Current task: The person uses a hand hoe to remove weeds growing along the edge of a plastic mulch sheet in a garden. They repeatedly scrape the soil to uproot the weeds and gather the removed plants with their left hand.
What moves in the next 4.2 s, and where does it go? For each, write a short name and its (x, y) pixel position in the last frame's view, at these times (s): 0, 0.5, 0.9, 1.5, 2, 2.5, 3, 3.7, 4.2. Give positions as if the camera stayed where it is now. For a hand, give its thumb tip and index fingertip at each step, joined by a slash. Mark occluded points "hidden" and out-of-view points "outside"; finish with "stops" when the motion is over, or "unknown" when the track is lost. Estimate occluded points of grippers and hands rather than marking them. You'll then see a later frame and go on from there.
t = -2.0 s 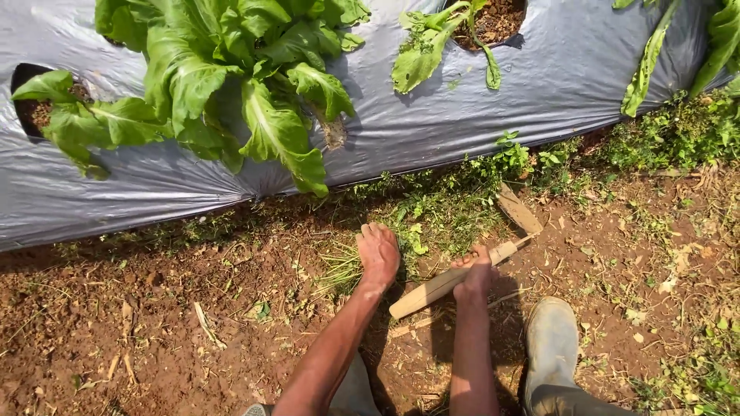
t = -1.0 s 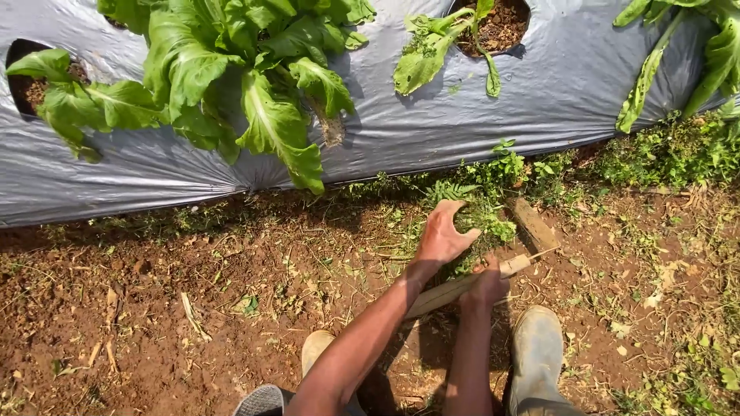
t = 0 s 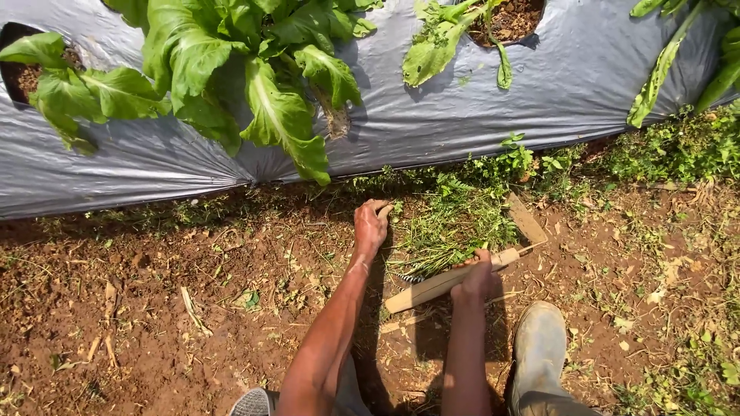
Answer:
hand hoe with wooden handle: (495, 262) (494, 263) (495, 263) (494, 263) (493, 263) (501, 261) (519, 230) (486, 235) (509, 225)
bunch of uprooted green weeds: (451, 231) (451, 231) (451, 231) (451, 231) (451, 231) (453, 227) (464, 204) (474, 223) (474, 223)
left hand: (390, 209)/(387, 207) (457, 205)/(453, 204) (410, 204)/(397, 197) (387, 206)/(387, 204) (426, 217)/(422, 214) (493, 218)/(492, 212) (487, 220)/(507, 188) (496, 180)/(488, 166) (487, 169)/(488, 188)
right hand: (478, 253)/(479, 261) (478, 253)/(479, 263) (479, 252)/(479, 262) (473, 253)/(473, 261) (472, 254)/(474, 264) (481, 250)/(481, 258) (503, 223)/(505, 238) (480, 230)/(473, 244) (496, 223)/(493, 227)

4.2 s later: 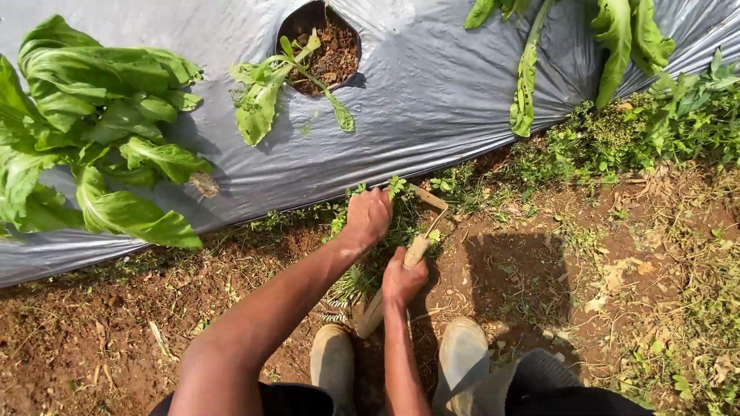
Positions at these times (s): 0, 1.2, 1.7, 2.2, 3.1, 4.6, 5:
hand hoe with wooden handle: (414, 252) (414, 254) (413, 260) (426, 270) (428, 268) (419, 273) (429, 274)
left hand: (378, 202)/(384, 219) (379, 202)/(384, 213) (369, 207)/(381, 210) (378, 206)/(381, 204) (383, 218)/(385, 214) (356, 242)/(355, 234) (349, 273)/(358, 292)
right hand: (399, 252)/(398, 255) (401, 255)/(400, 263) (400, 262)/(400, 268) (405, 262)/(404, 263) (407, 265)/(406, 266) (401, 273)/(398, 275) (413, 275)/(408, 279)

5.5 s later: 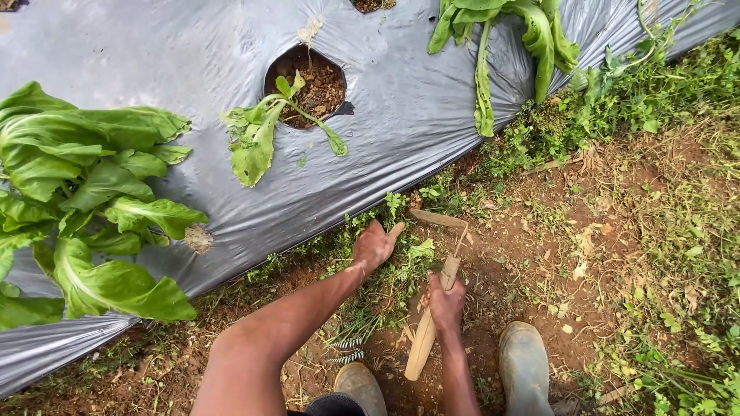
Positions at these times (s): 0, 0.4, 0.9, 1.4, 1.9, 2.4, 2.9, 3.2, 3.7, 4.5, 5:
hand hoe with wooden handle: (449, 273) (449, 270) (447, 271) (448, 274) (449, 276) (448, 275) (447, 274) (446, 275) (439, 276) (430, 275) (433, 275)
left hand: (407, 224)/(381, 234) (374, 225)/(377, 221) (383, 237)/(384, 223) (380, 269)/(372, 275) (393, 234)/(403, 213) (392, 221)/(391, 225) (391, 276)/(405, 271) (380, 245)/(385, 230) (367, 227)/(366, 231) (358, 266)/(359, 258) (352, 234)/(352, 236)
right hand: (441, 281)/(439, 284) (433, 272)/(434, 275) (431, 276)/(429, 281) (434, 278)/(433, 283) (433, 282)/(431, 285) (432, 278)/(430, 283) (431, 281)/(428, 285) (427, 278)/(423, 282) (420, 276)/(418, 281) (411, 277)/(410, 284) (413, 277)/(414, 283)

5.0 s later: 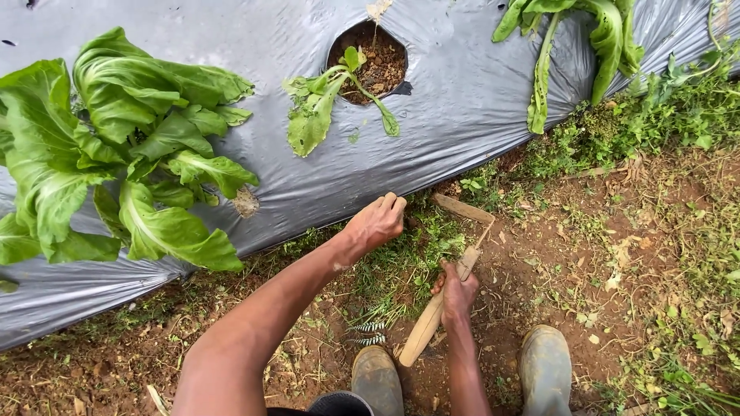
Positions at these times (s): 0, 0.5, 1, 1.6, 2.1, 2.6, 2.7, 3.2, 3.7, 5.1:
hand hoe with wooden handle: (466, 263) (459, 259) (460, 260) (467, 262) (451, 263) (456, 263) (456, 263) (458, 263) (465, 260) (464, 257)
left hand: (390, 213)/(389, 215) (402, 238)/(401, 236) (418, 209)/(400, 217) (413, 232)/(410, 232) (398, 249)/(384, 230) (385, 218)/(372, 225) (385, 218)/(380, 228) (378, 235)/(381, 231) (358, 255)/(365, 238) (387, 247)/(384, 240)

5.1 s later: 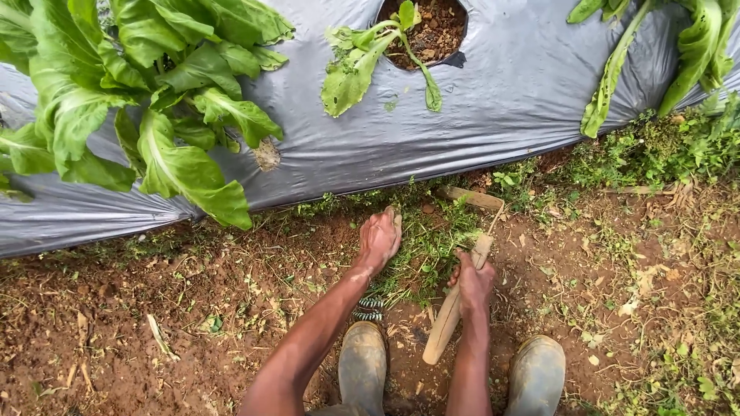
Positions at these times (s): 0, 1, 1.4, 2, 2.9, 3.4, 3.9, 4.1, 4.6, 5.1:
hand hoe with wooden handle: (480, 251) (483, 252) (505, 254) (393, 247) (422, 242) (441, 244) (455, 245) stops
left hand: (401, 225)/(399, 218) (425, 227)/(415, 234) (379, 218)/(364, 221) (326, 204)/(332, 206) (313, 201)/(322, 205) (350, 209)/(358, 213) (372, 206)/(377, 207) (372, 202)/(382, 206) (372, 194)/(364, 197) (375, 210)/(383, 213)
right hand: (461, 254)/(458, 261) (466, 253)/(463, 263) (481, 248)/(478, 254) (381, 256)/(383, 264) (403, 248)/(406, 256) (422, 249)/(423, 255) (436, 250)/(437, 255) stops

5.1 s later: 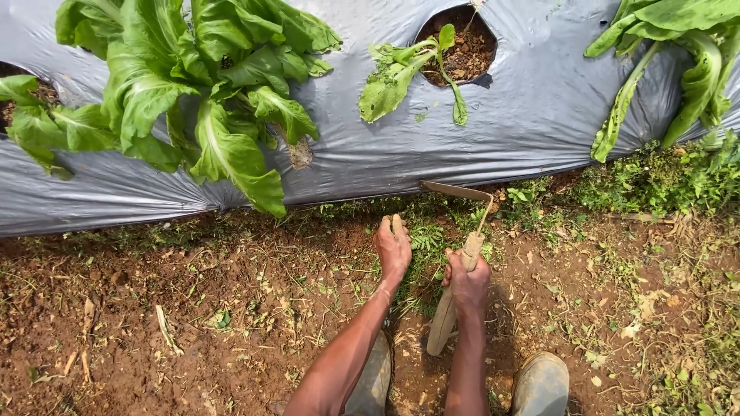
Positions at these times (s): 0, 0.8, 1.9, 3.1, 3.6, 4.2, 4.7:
hand hoe with wooden handle: (471, 251) (471, 252) (545, 271) (500, 258) (502, 257) (496, 260) (480, 265)
left hand: (394, 214)/(400, 218) (388, 210)/(386, 209) (423, 298)/(444, 246) (432, 211)/(434, 207) (427, 243)/(425, 247) (460, 226)/(466, 208) (385, 75)/(386, 65)
right hand: (452, 254)/(452, 258) (451, 255)/(452, 258) (522, 268)/(522, 272) (479, 258)/(479, 265) (482, 256)/(480, 264) (474, 256)/(477, 261) (460, 262)/(460, 270)

